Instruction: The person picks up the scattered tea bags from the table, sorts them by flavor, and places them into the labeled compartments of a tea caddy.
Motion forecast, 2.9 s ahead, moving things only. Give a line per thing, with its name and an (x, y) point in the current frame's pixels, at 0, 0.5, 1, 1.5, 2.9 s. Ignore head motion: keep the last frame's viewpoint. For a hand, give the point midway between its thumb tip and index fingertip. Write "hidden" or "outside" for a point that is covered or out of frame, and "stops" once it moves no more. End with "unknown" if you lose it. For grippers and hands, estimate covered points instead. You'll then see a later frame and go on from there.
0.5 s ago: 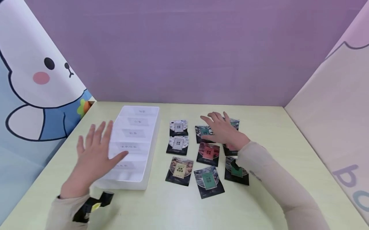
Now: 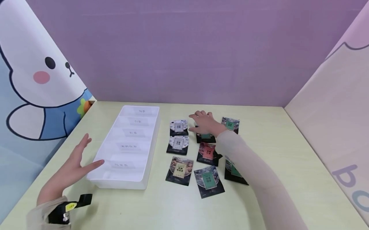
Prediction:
white-label tea bag: (179, 128) (179, 128) (179, 126) (179, 124) (169, 110)
left hand: (94, 146) (94, 153) (89, 154) stops
right hand: (188, 122) (181, 123) (179, 123) (180, 119) (174, 103)

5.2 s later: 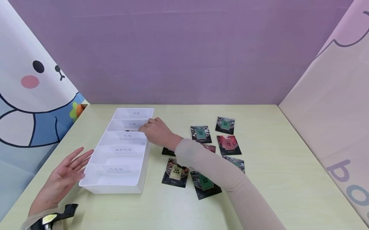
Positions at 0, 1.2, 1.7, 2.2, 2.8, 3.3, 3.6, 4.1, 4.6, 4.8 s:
white-label tea bag: (169, 151) (169, 151) (169, 151) (169, 151) (174, 145) (171, 143) (171, 143) (169, 142) (166, 136) (166, 132)
right hand: (141, 131) (151, 132) (166, 136) (172, 143) (173, 143) (171, 138) (171, 137) (171, 134) (169, 127) (168, 123)

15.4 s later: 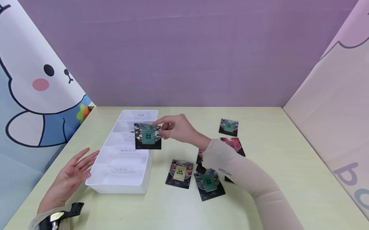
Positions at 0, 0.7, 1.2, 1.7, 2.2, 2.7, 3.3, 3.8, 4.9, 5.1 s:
teal-label floral tea bag: (148, 136) (132, 146) (130, 162) (130, 164) (131, 163) (134, 162) stops
right hand: (154, 129) (141, 142) (138, 160) (138, 166) (140, 166) (143, 166) (157, 161) (182, 149) (229, 124) (230, 124)

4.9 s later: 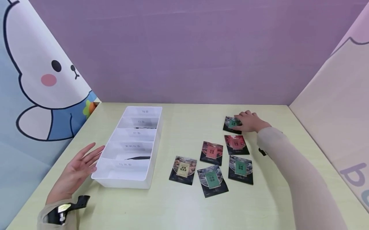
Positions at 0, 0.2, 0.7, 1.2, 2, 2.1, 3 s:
green-label tea bag: (233, 125) (233, 124) (233, 123) (230, 120) (214, 116) (210, 115) (171, 108)
right hand: (233, 121) (234, 122) (234, 121) (233, 114) (220, 109) (218, 108) (180, 102)

